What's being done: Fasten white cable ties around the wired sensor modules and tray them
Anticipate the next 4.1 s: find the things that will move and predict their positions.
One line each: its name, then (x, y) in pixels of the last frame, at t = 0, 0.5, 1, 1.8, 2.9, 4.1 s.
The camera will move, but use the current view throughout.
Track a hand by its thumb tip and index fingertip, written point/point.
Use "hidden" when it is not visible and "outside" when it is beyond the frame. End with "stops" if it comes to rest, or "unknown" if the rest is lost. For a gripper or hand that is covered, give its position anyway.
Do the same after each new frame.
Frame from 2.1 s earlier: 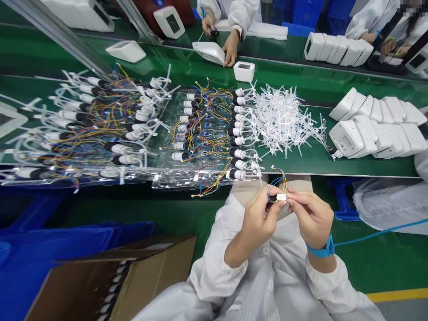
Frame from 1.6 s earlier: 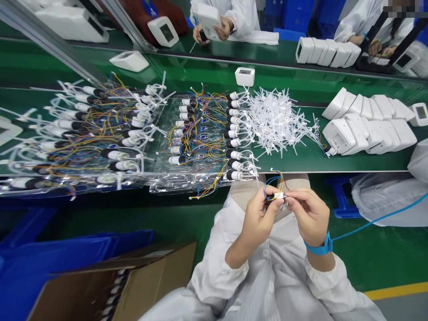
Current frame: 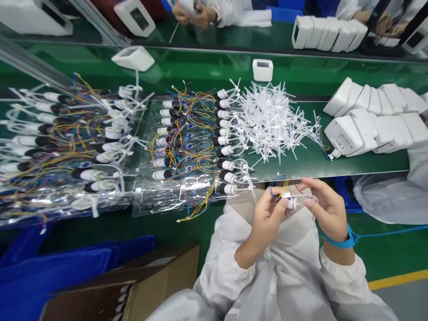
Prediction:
wired sensor module with white tie: (289, 202) (290, 207) (302, 217) (233, 207) (233, 200) (180, 185)
left hand: (288, 197)/(287, 199) (284, 212)/(282, 206) (301, 250)/(297, 238) (197, 259)/(200, 229) (208, 271)/(214, 237) (145, 211)/(154, 205)
right hand: (304, 198)/(301, 183) (293, 224)/(296, 200) (313, 239)/(304, 211) (216, 216)/(217, 201) (174, 225)/(196, 217) (164, 195)/(153, 196)

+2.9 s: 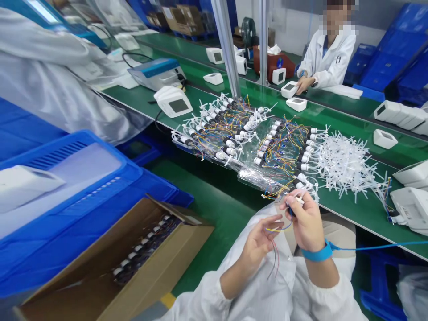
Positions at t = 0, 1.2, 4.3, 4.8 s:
wired sensor module with white tie: (295, 204) (253, 175) stops
left hand: (269, 243)/(275, 223) (245, 179)/(244, 178) (264, 212)/(267, 207) (286, 210)/(285, 209)
right hand: (288, 195)/(290, 199) (256, 176)/(249, 173) unknown

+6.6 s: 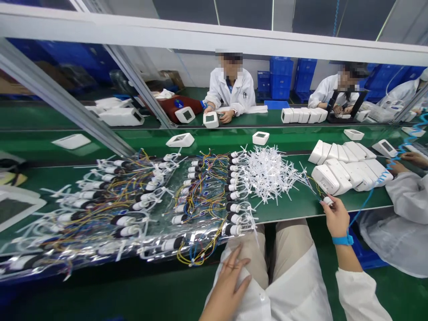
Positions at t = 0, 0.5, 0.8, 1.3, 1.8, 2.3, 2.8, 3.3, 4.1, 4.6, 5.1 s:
wired sensor module: (328, 201) (333, 201) (337, 200) (332, 190) (325, 224) (294, 226) (292, 233) (291, 244) (286, 242) (268, 262) (186, 277)
white cross-shaped cable tie: hidden hidden hidden hidden hidden hidden (306, 182) (306, 182) (303, 180) (316, 185) (250, 208)
left hand: (243, 275)/(249, 263) (251, 295)/(261, 298) (272, 296)/(280, 288) (304, 249)/(307, 238) (320, 221)/(318, 215) (295, 228)/(293, 217) (294, 239)/(289, 229) (293, 250)/(288, 239) (285, 248)/(283, 238) (260, 257)/(263, 253) (181, 266)/(186, 271)

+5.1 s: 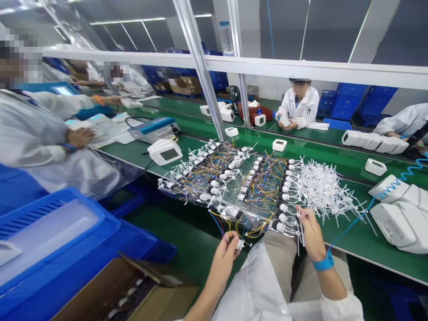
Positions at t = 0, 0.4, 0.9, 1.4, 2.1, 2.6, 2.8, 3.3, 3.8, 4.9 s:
wired sensor module: (237, 244) (235, 233) (234, 238) (265, 239) (321, 242) (324, 240) (321, 237) (317, 232) (303, 230) (315, 245)
white cross-shaped cable tie: (299, 214) (292, 212) (298, 214) (332, 229) (341, 246) (334, 245) (333, 243) (339, 245) (351, 258) (339, 248)
left hand: (241, 233)/(238, 240) (238, 226)/(235, 228) (236, 232)/(232, 232) unknown
right hand: (299, 214)/(298, 219) (289, 211)/(287, 210) (294, 214)/(294, 217) (334, 229)/(331, 231) (345, 246)/(342, 248) (336, 245)/(337, 239) (333, 245)/(329, 240) (338, 244)/(337, 242) (345, 252)/(351, 257) (339, 250)/(339, 244)

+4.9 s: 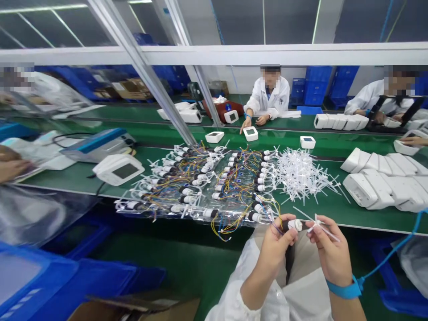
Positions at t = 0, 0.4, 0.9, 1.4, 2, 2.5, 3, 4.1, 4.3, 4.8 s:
wired sensor module: (293, 226) (296, 227) (298, 229) (295, 225) (295, 221) (296, 227) (294, 234) (295, 244) (294, 241) (291, 245)
white cross-shaped cable tie: (316, 223) (319, 230) (320, 228) (314, 225) (322, 229) (323, 226) (322, 236) (325, 244) (324, 242) (325, 247)
left hand: (299, 228)/(295, 219) (299, 227)/(297, 223) (301, 229)/(298, 225) (299, 224)/(297, 221) (299, 220)/(297, 218) (303, 229)/(298, 225) (293, 231)/(295, 232) (297, 238)/(296, 246) (297, 236)/(295, 244) (301, 242)/(297, 247)
right hand: (315, 225)/(317, 219) (317, 228)/(318, 228) (315, 229)/(318, 228) (311, 229)/(314, 221) (316, 228)/(313, 225) (314, 227)/(310, 229) (307, 237)/(307, 238) (304, 243)/(310, 225) (304, 242)/(309, 225) (304, 247)/(309, 228)

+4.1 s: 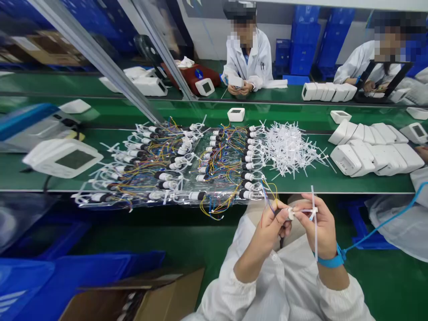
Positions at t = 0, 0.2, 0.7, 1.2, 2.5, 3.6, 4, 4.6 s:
wired sensor module: (286, 214) (285, 212) (283, 215) (281, 220) (276, 215) (289, 207) (292, 223) (298, 220)
white cross-shaped cable tie: (314, 210) (313, 209) (315, 213) (313, 217) (306, 216) (316, 212) (322, 232) (326, 227)
left hand: (288, 209)/(287, 215) (288, 207)/(287, 214) (292, 212)/(289, 216) (291, 220)/(289, 222) (284, 217)/(282, 214) (296, 212)/(295, 205) (303, 235)/(298, 219) (308, 227)/(304, 221)
right hand: (295, 212)/(300, 196) (295, 212)/(299, 196) (295, 215)/(299, 199) (293, 222)/(296, 210) (287, 220)/(290, 216) (298, 213)/(297, 207) (303, 228)/(301, 223) (307, 224)/(307, 225)

